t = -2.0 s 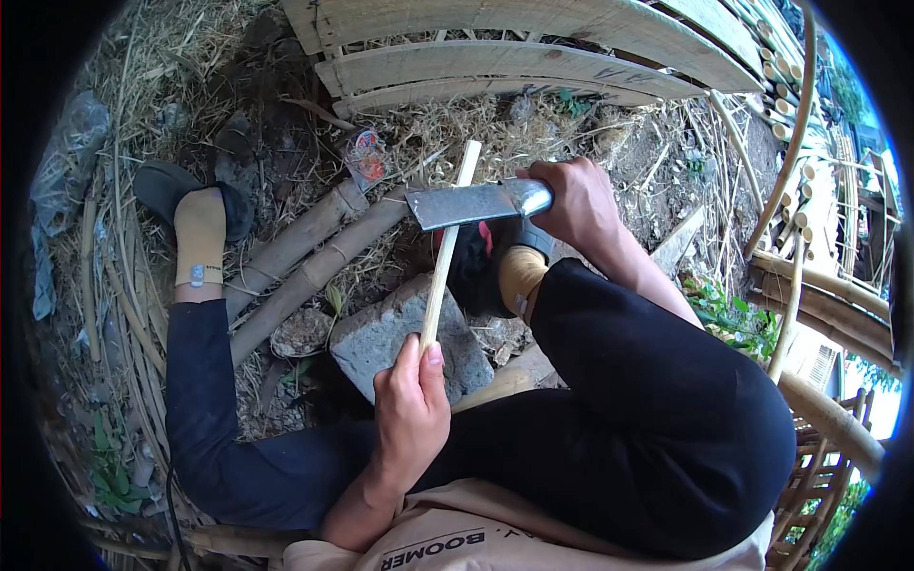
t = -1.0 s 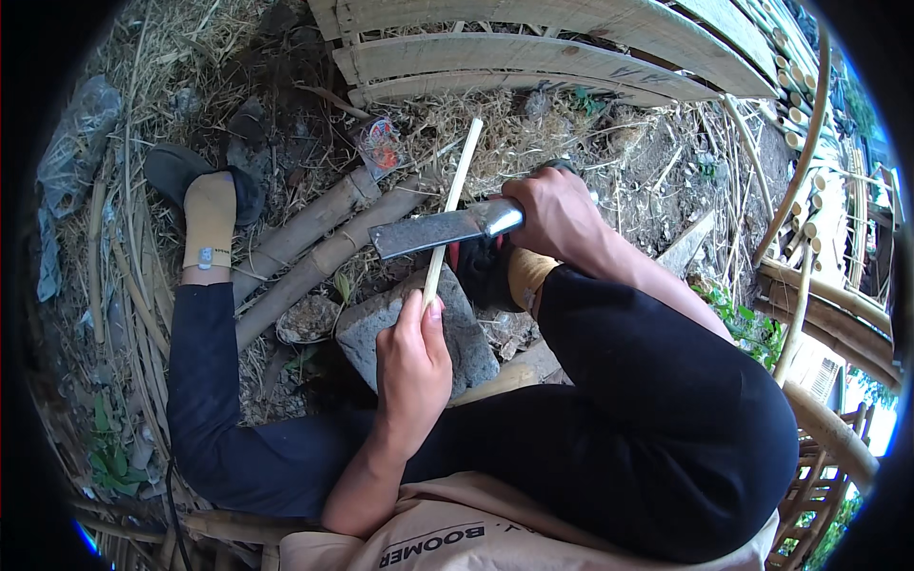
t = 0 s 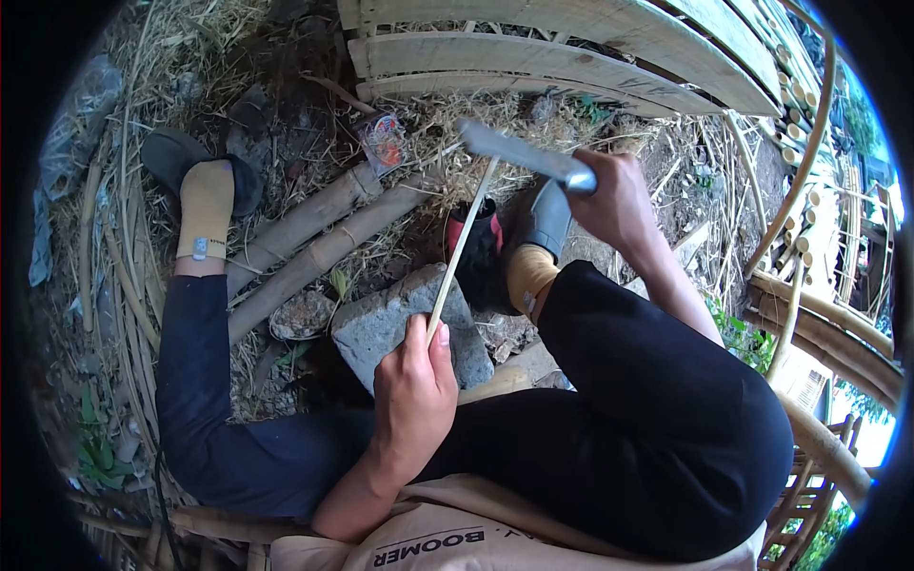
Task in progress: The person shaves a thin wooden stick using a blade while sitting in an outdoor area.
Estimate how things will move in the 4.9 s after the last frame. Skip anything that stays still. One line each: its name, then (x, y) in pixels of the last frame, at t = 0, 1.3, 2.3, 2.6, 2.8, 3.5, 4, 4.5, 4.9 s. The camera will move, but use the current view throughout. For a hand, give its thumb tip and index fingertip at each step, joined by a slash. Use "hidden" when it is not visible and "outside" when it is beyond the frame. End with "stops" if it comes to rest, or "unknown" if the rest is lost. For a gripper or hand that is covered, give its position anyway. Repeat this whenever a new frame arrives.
thin pale bamboo stick: (448, 278) (429, 264) (431, 263) (433, 250) (438, 254) (447, 258) (437, 264) (495, 289) (406, 281)
steel cleaver with metal handle: (550, 164) (498, 216) (515, 196) (471, 234) (480, 231) (561, 145) (517, 187) (555, 141) (572, 156)
left hand: (443, 330)/(437, 336) (426, 307)/(429, 315) (429, 309)/(433, 321) (427, 304)/(434, 323) (429, 311)/(432, 326) (435, 329)/(441, 346) (428, 330)/(428, 343) (471, 352)/(464, 358) (406, 314)/(423, 340)
right hand: (569, 184)/(567, 176) (536, 214)/(537, 202) (555, 199)/(554, 185) (507, 225)/(515, 213) (515, 216)/(508, 198) (581, 168)/(586, 162) (558, 202)/(548, 183) (590, 164)/(592, 153) (566, 178)/(577, 180)

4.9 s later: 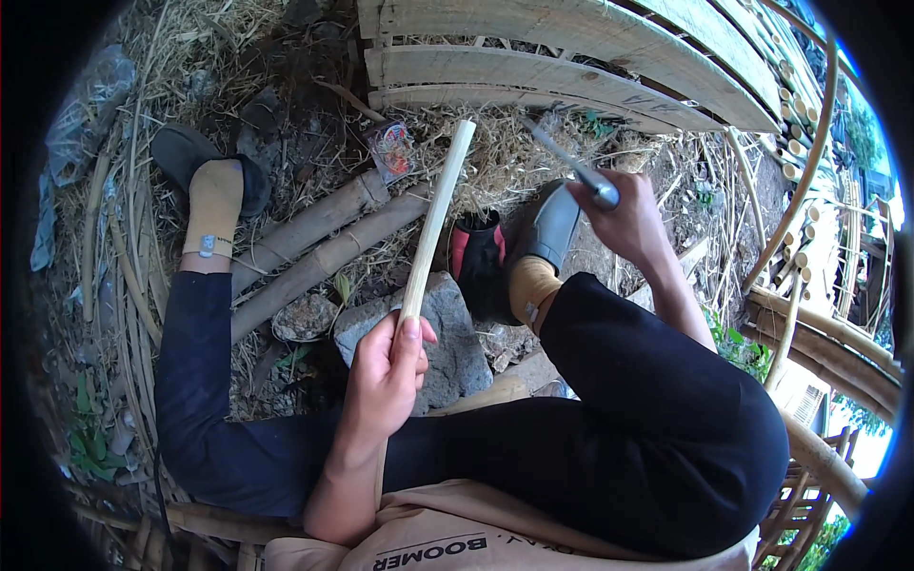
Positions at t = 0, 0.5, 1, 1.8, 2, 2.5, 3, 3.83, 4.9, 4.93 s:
thin pale bamboo stick: (416, 285) (470, 281) (468, 279) (475, 292) stops
steel cleaver with metal handle: (581, 170) (563, 174) (553, 177) (558, 210) (560, 209) (575, 197) (562, 189) (554, 206) (567, 215) (566, 215)
left hand: (414, 318)/(430, 344) (457, 342)/(459, 372) (458, 346)/(456, 372) (457, 347)/(463, 371) (464, 355)/(464, 379) (471, 358)/(465, 379) (469, 355)/(469, 384) stops
right hand: (574, 192)/(585, 193) (585, 198)/(586, 187) (588, 191)/(580, 167) (578, 219)/(569, 200) (565, 195)/(584, 203) (582, 188)/(592, 189) (578, 192)/(579, 183) (576, 203)/(576, 188) (581, 206)/(589, 200) (586, 203)/(590, 194)

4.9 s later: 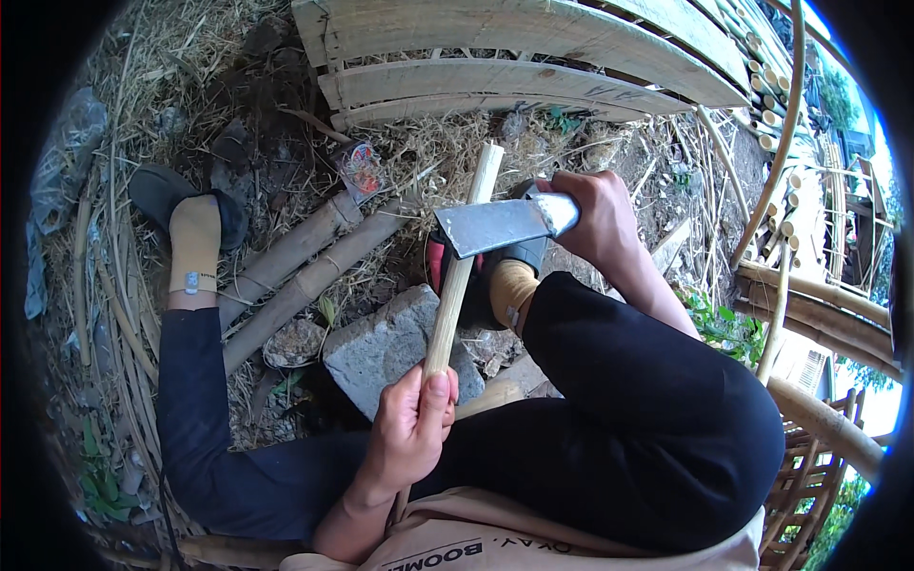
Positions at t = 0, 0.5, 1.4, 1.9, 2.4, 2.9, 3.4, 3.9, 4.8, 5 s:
thin pale bamboo stick: (450, 307) (460, 312) (437, 315) (429, 309) (425, 315) (430, 309) (446, 311) (439, 311) stops
steel cleaver with metal handle: (533, 217) (581, 173) (579, 177) (558, 169) (533, 187) (525, 191) (541, 188) (551, 181) (580, 155) (567, 166)
left hand: (445, 374)/(458, 400) (444, 380)/(454, 403) (431, 378)/(433, 388) (440, 373)/(426, 377) (433, 369)/(426, 376) (429, 369)/(430, 381) (434, 377)/(441, 396) (430, 372)/(440, 390) (425, 377)/(432, 385) (423, 377)/(430, 381)
right hand: (551, 203)/(554, 193) (573, 186)/(584, 193) (600, 204)/(602, 199) (555, 198)/(579, 205) (524, 223)/(568, 235) (518, 213)/(541, 220) (554, 206)/(557, 201) (574, 199)/(577, 197) (582, 208)/(579, 185) (578, 209)/(579, 211)

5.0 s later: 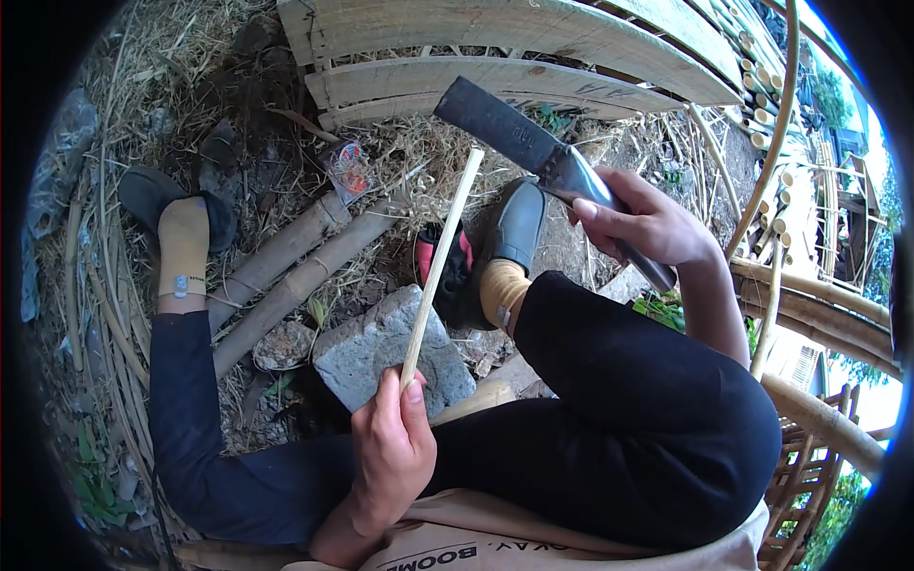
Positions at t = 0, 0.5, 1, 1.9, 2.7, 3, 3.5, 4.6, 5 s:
thin pale bamboo stick: (423, 314) (427, 314) (431, 316) (407, 307) (413, 309) (418, 311) (420, 310) (383, 288) (407, 291)
steel cleaver with metal handle: (556, 164) (547, 168) (545, 171) (547, 145) (539, 173) (562, 179) (556, 189) (481, 224) (461, 229)
left hand: (413, 379)/(420, 383) (415, 385)/(421, 384) (417, 385)/(420, 380) (401, 362)/(409, 367) (407, 373)/(408, 369) (412, 381)/(402, 366) (412, 382)/(404, 365) (382, 351)/(395, 361) (406, 346)/(406, 349)
right hand: (567, 207)/(568, 209) (569, 228)/(585, 239) (570, 231)/(592, 247) (558, 213)/(573, 207) (546, 223)/(576, 219) (562, 223)/(592, 221) (553, 231)/(579, 230) (514, 247)/(521, 223) (489, 223)/(496, 213)

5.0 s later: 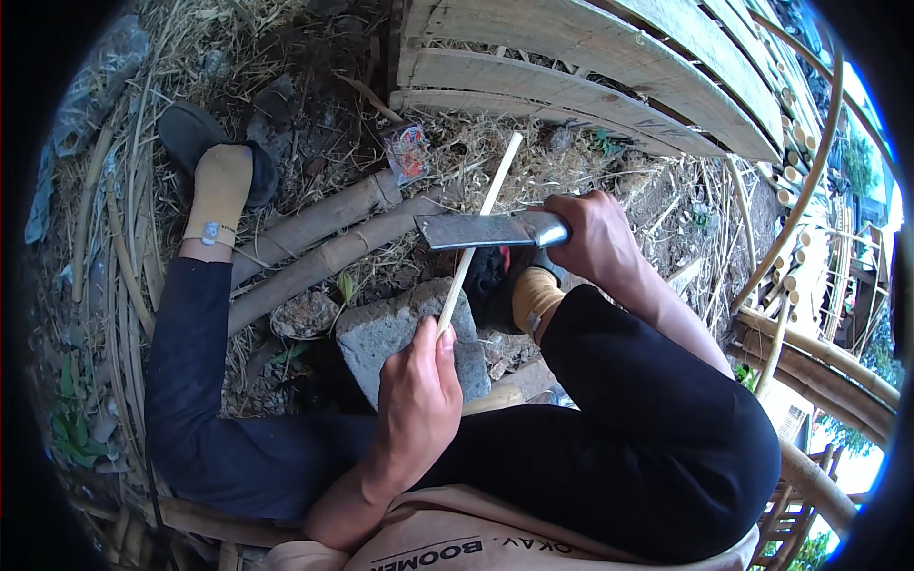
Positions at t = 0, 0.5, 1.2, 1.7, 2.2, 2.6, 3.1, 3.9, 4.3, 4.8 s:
thin pale bamboo stick: (458, 278) (443, 290) (460, 283) (466, 292) (471, 286) (457, 282) (458, 283) (461, 283) (512, 316) (464, 291)
steel cleaver with metal handle: (514, 230) (595, 165) (522, 241) (531, 244) (533, 209) (554, 216) (511, 245) (533, 216) (600, 149) (539, 224)
left hand: (449, 332)/(446, 336) (438, 344)/(440, 350) (452, 333)/(456, 348) (455, 328)/(465, 355) (460, 332)/(464, 352) (446, 328)/(457, 352) (449, 332)/(452, 345) (450, 345)/(452, 357) (473, 374)/(472, 386) (454, 353)/(459, 368)
right hand: (542, 229)/(549, 221) (613, 192)/(613, 183) (545, 222)/(549, 209) (562, 239)/(567, 229) (557, 208)/(560, 200) (573, 223)/(578, 211) (532, 230)/(542, 223) (552, 184)/(572, 192) (622, 170)/(622, 156) (571, 227)/(574, 215)

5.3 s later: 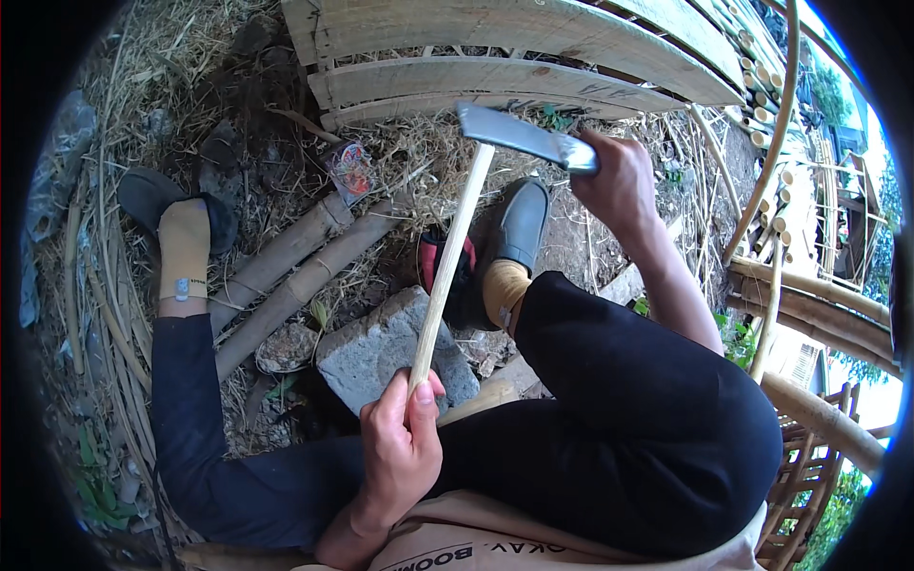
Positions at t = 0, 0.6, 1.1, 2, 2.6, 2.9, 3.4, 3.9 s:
thin pale bamboo stick: (436, 307) (439, 310) (454, 309) (510, 331) (414, 292) (409, 297) (402, 298) (412, 296)
steel cleaver with metal handle: (554, 147) (512, 182) (617, 149) (549, 120) (492, 251) (479, 243) (589, 148) (468, 254)
left hand: (425, 381)/(434, 395) (432, 370)/(443, 390) (435, 379)/(449, 402) (456, 399)/(471, 436) (389, 353)/(408, 395) (384, 347)/(407, 393) (390, 349)/(416, 387) (401, 334)/(420, 367)
right hand: (576, 168)/(574, 152) (544, 201)/(532, 177) (603, 165)/(599, 152) (580, 159)/(575, 142) (525, 248)/(521, 228) (515, 223)/(513, 205) (574, 175)/(579, 171) (503, 234)/(502, 219)

